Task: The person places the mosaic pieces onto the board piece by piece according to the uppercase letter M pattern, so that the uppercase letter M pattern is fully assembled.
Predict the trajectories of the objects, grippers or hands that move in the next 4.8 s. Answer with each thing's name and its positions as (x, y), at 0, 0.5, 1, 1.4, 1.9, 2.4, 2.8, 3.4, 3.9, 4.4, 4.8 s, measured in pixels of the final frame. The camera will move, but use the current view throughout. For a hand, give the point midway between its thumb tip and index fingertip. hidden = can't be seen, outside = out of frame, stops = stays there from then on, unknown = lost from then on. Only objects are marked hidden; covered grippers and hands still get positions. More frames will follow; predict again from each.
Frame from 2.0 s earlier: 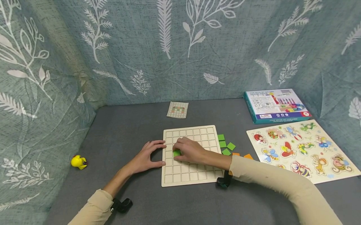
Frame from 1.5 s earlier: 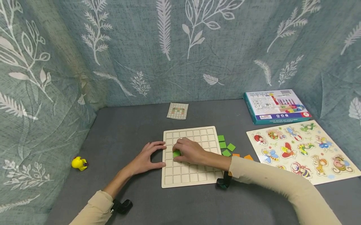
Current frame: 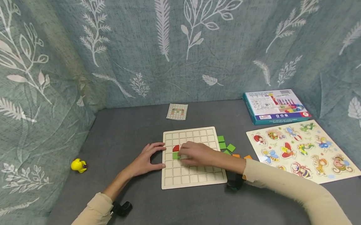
right hand: (174, 158) (200, 151) (215, 148) (221, 150) (224, 156) (227, 157) (233, 159) (237, 161) stops

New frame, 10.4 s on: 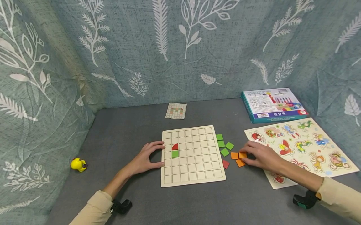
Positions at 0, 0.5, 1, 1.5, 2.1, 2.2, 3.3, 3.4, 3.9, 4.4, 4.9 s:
orange square mosaic tile: (243, 155) (242, 154) (239, 154) (237, 154) (234, 153) (233, 153) (226, 154) (225, 154) (220, 154) (216, 154) (211, 156)
right hand: (231, 155) (230, 155) (228, 155) (226, 154) (223, 154) (222, 154) (215, 154) (215, 154) (210, 155) (206, 155) (201, 156)

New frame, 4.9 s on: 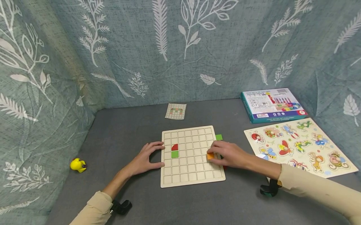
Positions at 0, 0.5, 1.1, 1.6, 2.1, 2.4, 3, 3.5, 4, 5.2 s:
orange square mosaic tile: (210, 156) (203, 158) (191, 159) (178, 160) (174, 162) stops
right hand: (201, 157) (194, 158) (183, 158) (170, 160) (167, 162) (167, 162) (169, 163) (186, 153) (218, 145) (219, 149)

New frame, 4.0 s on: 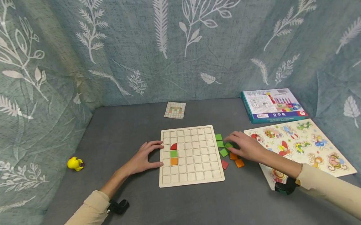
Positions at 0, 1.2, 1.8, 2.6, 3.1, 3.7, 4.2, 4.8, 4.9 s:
green square mosaic tile: (228, 146) (228, 146) (228, 146) (227, 145) (228, 146) (228, 140) (226, 140) stops

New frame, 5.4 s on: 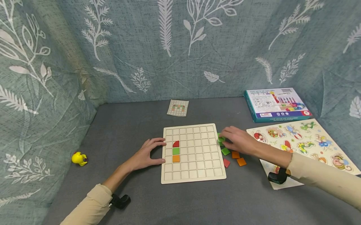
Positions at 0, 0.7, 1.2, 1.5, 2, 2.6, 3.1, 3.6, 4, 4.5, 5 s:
green square mosaic tile: (222, 139) (214, 139) (206, 140) (204, 141) (202, 141) (194, 144) (189, 146) (184, 145) stops
right hand: (212, 140) (205, 141) (197, 141) (196, 142) (194, 143) (186, 144) (182, 146) (177, 144) (176, 144) (176, 144) (188, 142)

